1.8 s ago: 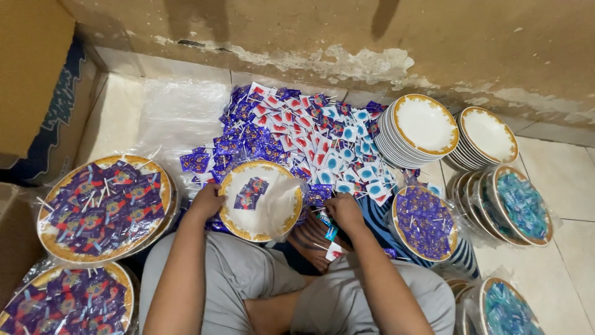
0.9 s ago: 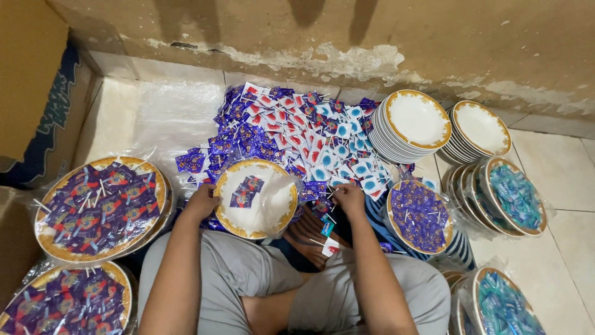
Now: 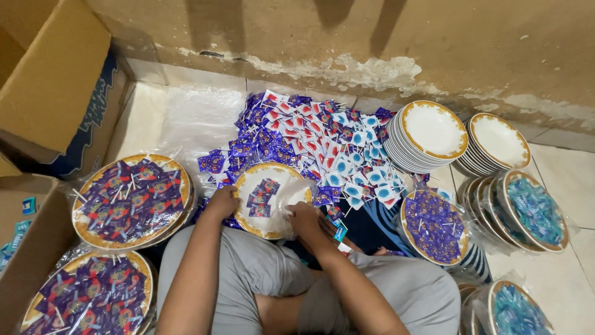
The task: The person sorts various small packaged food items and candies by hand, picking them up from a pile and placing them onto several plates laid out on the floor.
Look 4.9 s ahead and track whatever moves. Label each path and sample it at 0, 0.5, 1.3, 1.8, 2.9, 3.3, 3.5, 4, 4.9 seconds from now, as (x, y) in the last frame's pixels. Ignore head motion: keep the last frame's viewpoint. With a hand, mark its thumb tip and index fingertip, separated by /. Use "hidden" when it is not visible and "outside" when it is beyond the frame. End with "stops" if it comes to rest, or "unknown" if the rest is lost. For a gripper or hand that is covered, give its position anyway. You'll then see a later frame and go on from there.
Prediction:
purple-wrapped lollipop: hidden (328, 216) (334, 221) (288, 206) hidden hidden hidden hidden hidden
purple-wrapped lollipop: hidden hidden hidden hidden (347, 204) (284, 208) (269, 198) hidden hidden
right hand: (288, 215)/(287, 210) (340, 222)/(344, 221) (341, 227)/(348, 226) (302, 211)/(304, 212) (356, 223)/(359, 224) (301, 214)/(301, 216) (291, 206)/(292, 208) (362, 200)/(363, 199) (292, 221)/(292, 220)

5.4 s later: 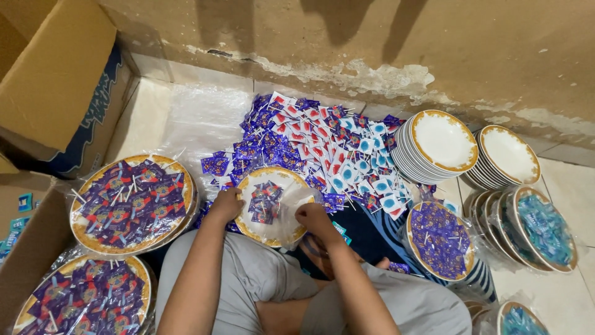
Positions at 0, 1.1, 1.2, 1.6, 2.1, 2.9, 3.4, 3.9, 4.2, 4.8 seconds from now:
gold-rimmed plate in clear plastic bag: (274, 207) (273, 207) (274, 207) (274, 206) (274, 207) (272, 207) (268, 205) (255, 195) (257, 196) (263, 207)
purple-wrapped lollipop: (372, 202) (372, 202) (372, 202) (371, 201) (360, 216) (354, 214) (269, 218) hidden hidden hidden
left hand: (244, 201)/(240, 192) (243, 202)/(240, 193) (243, 203)/(240, 193) (243, 203)/(239, 194) (243, 203)/(240, 194) (241, 204)/(238, 194) (239, 202)/(234, 191) (242, 192)/(236, 178) (231, 194)/(225, 185) (237, 204)/(230, 195)
right hand: (296, 218)/(295, 216) (306, 211)/(302, 209) (335, 200)/(332, 200) (375, 205)/(379, 194) (356, 212)/(357, 212) (372, 222)/(371, 218) (288, 217)/(288, 216) (276, 203)/(274, 202) (268, 209)/(269, 210) (348, 198)/(348, 198)

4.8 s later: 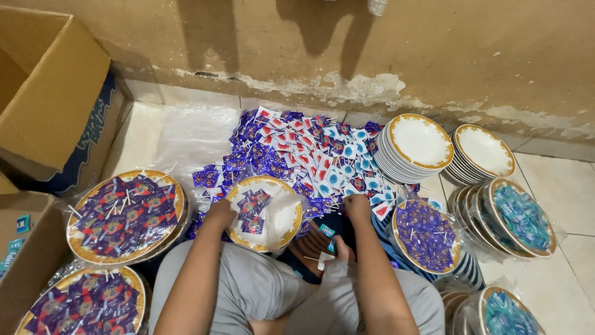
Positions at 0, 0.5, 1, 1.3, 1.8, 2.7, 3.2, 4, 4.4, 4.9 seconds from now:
purple-wrapped lollipop: hidden hidden hidden hidden hidden (325, 203) (325, 206) (265, 219) hidden hidden
right hand: (345, 200)/(344, 200) (340, 208)/(339, 208) (290, 214)/(287, 216) (296, 216)/(294, 217) (285, 214)/(282, 214) (333, 195)/(334, 194) (341, 210)/(340, 210) (286, 223)/(286, 223) (273, 218)/(274, 223) (339, 203)/(335, 201)

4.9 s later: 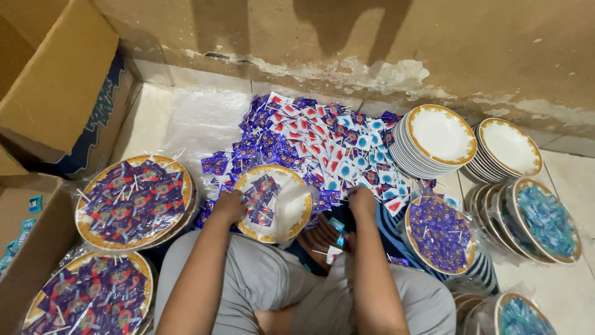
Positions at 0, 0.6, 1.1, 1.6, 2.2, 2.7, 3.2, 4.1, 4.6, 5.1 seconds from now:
purple-wrapped lollipop: hidden (355, 196) (295, 204) (275, 191) hidden hidden hidden hidden hidden hidden
right hand: (352, 195)/(348, 192) (362, 206)/(362, 205) (308, 212)/(307, 211) (296, 199)/(296, 201) (291, 200)/(291, 203) (289, 201)/(289, 205) (299, 199)/(297, 199) (341, 195)/(332, 184) (347, 211)/(352, 212) (364, 205)/(367, 200)

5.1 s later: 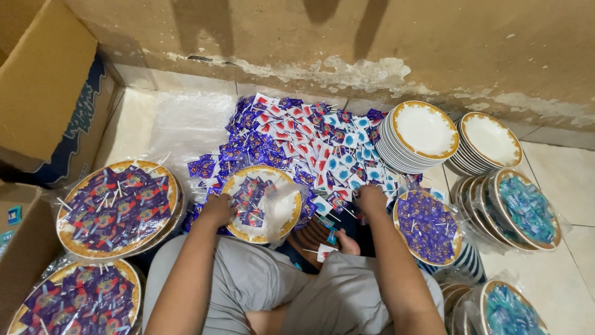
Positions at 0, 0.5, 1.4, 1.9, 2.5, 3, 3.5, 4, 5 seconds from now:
purple-wrapped lollipop: (337, 201) (325, 196) (269, 206) hidden hidden hidden hidden hidden hidden
purple-wrapped lollipop: hidden hidden (359, 217) (359, 217) (359, 217) (359, 217) (352, 218) (345, 219) (267, 195)
left hand: (236, 209)/(230, 200) (235, 210)/(228, 200) (233, 210)/(227, 200) (256, 212)/(246, 207) (255, 216)/(248, 213) (256, 216)/(250, 217) (258, 217)/(254, 217) (256, 217)/(253, 218) (254, 219)/(249, 220)
right hand: (356, 201)/(359, 195) (343, 206)/(346, 205) (282, 213)/(284, 214) (281, 215)/(282, 215) (282, 211)/(283, 212) (276, 213)/(275, 211) (354, 201)/(356, 201) (360, 204)/(357, 206) (280, 210)/(281, 209)

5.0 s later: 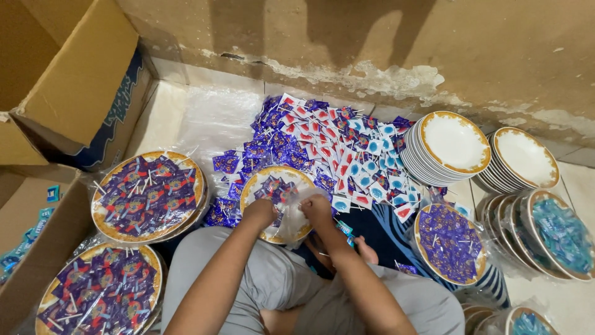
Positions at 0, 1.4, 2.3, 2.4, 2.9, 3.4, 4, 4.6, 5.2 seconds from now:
purple-wrapped lollipop: hidden (383, 180) (383, 180) (384, 185) (382, 190) (290, 206) hidden hidden hidden
right hand: (302, 210)/(303, 210) (315, 213)/(311, 215) (344, 196)/(342, 193) (372, 198)/(372, 192) (379, 202)/(382, 202) (300, 218)/(298, 223) (297, 225)/(296, 224) (360, 201)/(360, 181) (365, 202)/(364, 201)

